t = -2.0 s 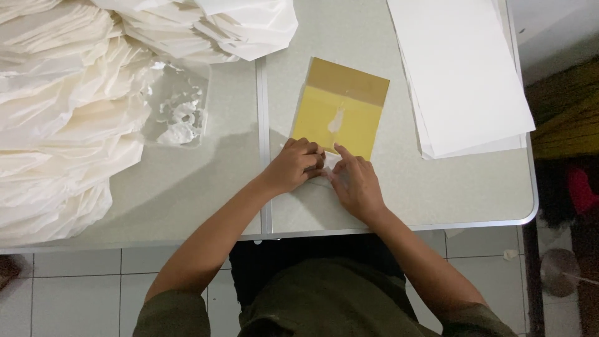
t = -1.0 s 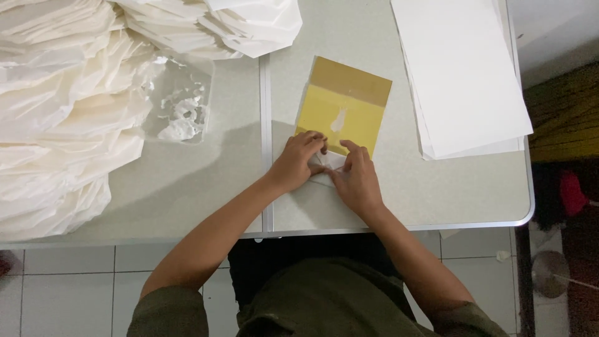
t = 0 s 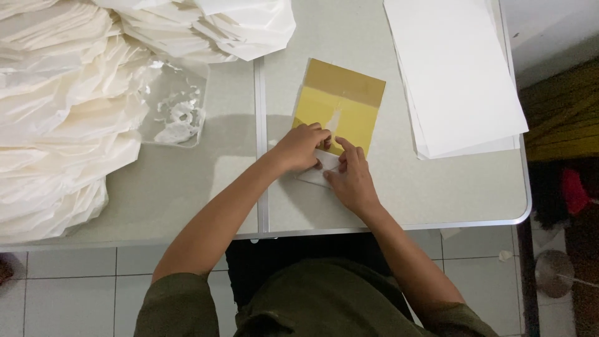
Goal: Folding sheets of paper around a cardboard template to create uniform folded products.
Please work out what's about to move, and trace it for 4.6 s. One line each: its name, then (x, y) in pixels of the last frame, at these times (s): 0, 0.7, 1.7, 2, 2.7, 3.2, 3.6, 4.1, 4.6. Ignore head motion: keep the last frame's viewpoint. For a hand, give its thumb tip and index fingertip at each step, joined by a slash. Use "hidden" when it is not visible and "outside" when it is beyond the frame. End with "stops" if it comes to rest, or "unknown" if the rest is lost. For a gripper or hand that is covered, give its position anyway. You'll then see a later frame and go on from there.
yellow cardboard template: (337, 114) (337, 114) (335, 125) (331, 130) (350, 114) (350, 116) (345, 117) (390, 107) (387, 105)
folded white paper bag: (324, 168) (325, 172) (320, 181) (308, 178) (294, 147) (289, 142) (284, 142) (297, 126) (284, 117)
left hand: (320, 167)/(322, 151) (315, 173)/(315, 158) (308, 182)/(300, 130) (295, 177)/(293, 119) (286, 148)/(278, 135) (282, 139)/(279, 153) (277, 139)/(272, 154) (264, 139)/(257, 151) (238, 125)/(243, 132)
right hand: (329, 175)/(339, 140) (336, 181)/(346, 141) (341, 161)/(370, 112) (341, 113)/(368, 72) (410, 90)/(441, 71) (411, 99)/(445, 88) (405, 98)/(437, 89) (457, 93)/(487, 87) (449, 95)/(478, 86)

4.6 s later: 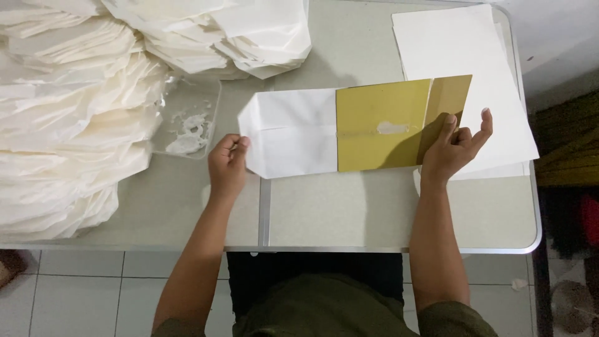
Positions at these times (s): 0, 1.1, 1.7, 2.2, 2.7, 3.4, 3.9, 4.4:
yellow cardboard template: (391, 125) (337, 161) stops
folded white paper bag: (290, 133) (348, 162) (342, 159) (348, 159) (347, 161) (341, 157) (320, 127) outside
left hand: (245, 139)/(249, 146) (309, 148)/(307, 122) (334, 182)/(319, 148) (334, 182)/(320, 146) (333, 184)/(320, 149) (314, 153)/(296, 130) (287, 115)/(290, 98) outside
right hand: (455, 119)/(484, 111) (397, 132)/(419, 102) (387, 132)/(391, 104) (295, 109)/(290, 95) (294, 95)/(291, 83) (359, 110)/(366, 89) (398, 96)/(406, 81) (394, 95)/(395, 84)

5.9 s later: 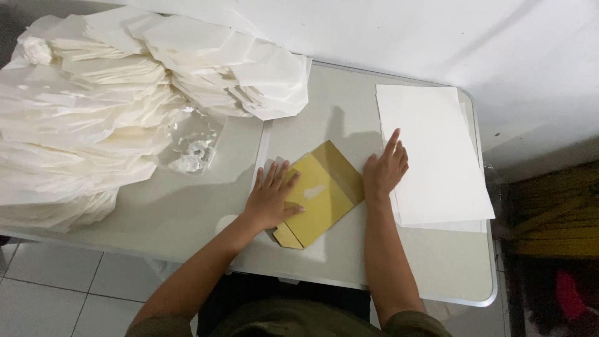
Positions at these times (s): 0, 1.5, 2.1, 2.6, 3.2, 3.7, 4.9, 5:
yellow cardboard template: (314, 194) (290, 195) (278, 179) (222, 156) (289, 175) (303, 182) stops
white paper sheet: (432, 152) (430, 156) (414, 154) (313, 187) (295, 199) (302, 197) stops
left hand: (304, 209)/(298, 173) (272, 198)/(273, 177) (251, 188)/(247, 160) (206, 175)/(190, 153) (272, 178)/(262, 162) (283, 190)/(267, 163) (296, 230)/(283, 179) (293, 232)/(274, 182)
right hand: (376, 157)/(398, 132) (399, 155)/(411, 133) (394, 153)/(417, 135) (294, 228)/(289, 213) (333, 239)/(336, 222) (327, 245)/(340, 215) (319, 237)/(322, 207) (321, 236)/(322, 207)

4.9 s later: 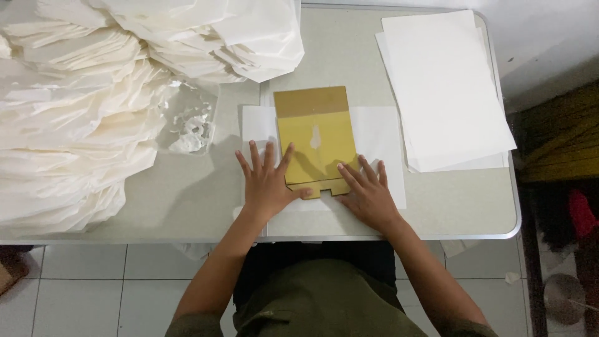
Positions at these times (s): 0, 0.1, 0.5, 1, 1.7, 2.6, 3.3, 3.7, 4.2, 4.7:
left hand: (314, 195)/(291, 145) (311, 198)/(283, 150) (307, 204)/(277, 154) (299, 196)/(277, 155) (300, 198)/(278, 156) (300, 197)/(277, 157) (297, 192)/(276, 157) (297, 194)/(276, 158) (298, 192)/(281, 157) (299, 191)/(283, 156)
right hand: (337, 198)/(336, 167) (338, 197)/(336, 167) (330, 201)/(326, 166) (340, 191)/(337, 161) (337, 198)/(347, 165) (338, 198)/(344, 166) (361, 131)/(376, 114) (356, 101)/(372, 75) (345, 187)/(351, 160) (344, 187)/(347, 161)

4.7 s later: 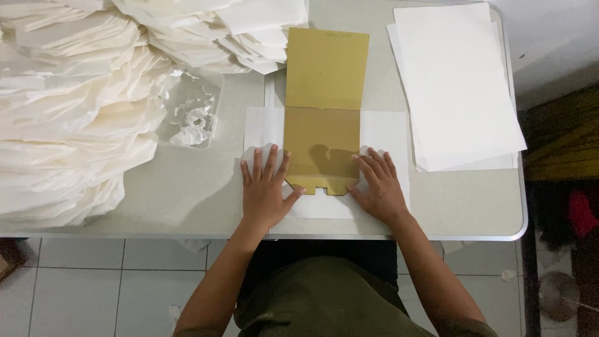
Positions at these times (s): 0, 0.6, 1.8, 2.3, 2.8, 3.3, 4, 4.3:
white paper sheet: (326, 165) (326, 165) (330, 165) (343, 166) stops
left hand: (304, 189)/(288, 152) (305, 190)/(289, 152) (271, 158)/(237, 122) (315, 157)/(312, 112) (321, 165)/(318, 129) (319, 175)/(313, 145) (333, 182)/(326, 149) (333, 181)/(328, 150)
right hand: (350, 186)/(353, 159) (336, 194)/(336, 164) (335, 196)/(338, 162) (338, 197)/(344, 160) (337, 196)/(346, 157) (338, 196)/(346, 158) (376, 141)/(380, 106) (370, 139)/(373, 106)

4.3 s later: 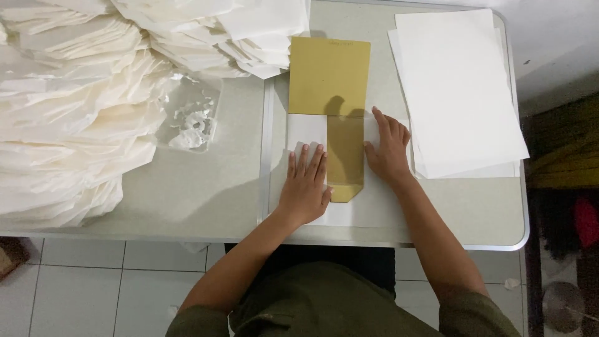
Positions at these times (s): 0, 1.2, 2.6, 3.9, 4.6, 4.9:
left hand: (331, 187)/(327, 155) (330, 188)/(330, 155) (311, 254)/(306, 197) (321, 176)/(318, 155) (317, 179)/(314, 150) (319, 180)/(317, 148)
right hand: (370, 145)/(374, 112) (366, 184)/(359, 142) (323, 180)/(323, 152) (183, 172)/(188, 142) (306, 133)/(296, 114) (326, 148)/(331, 129)

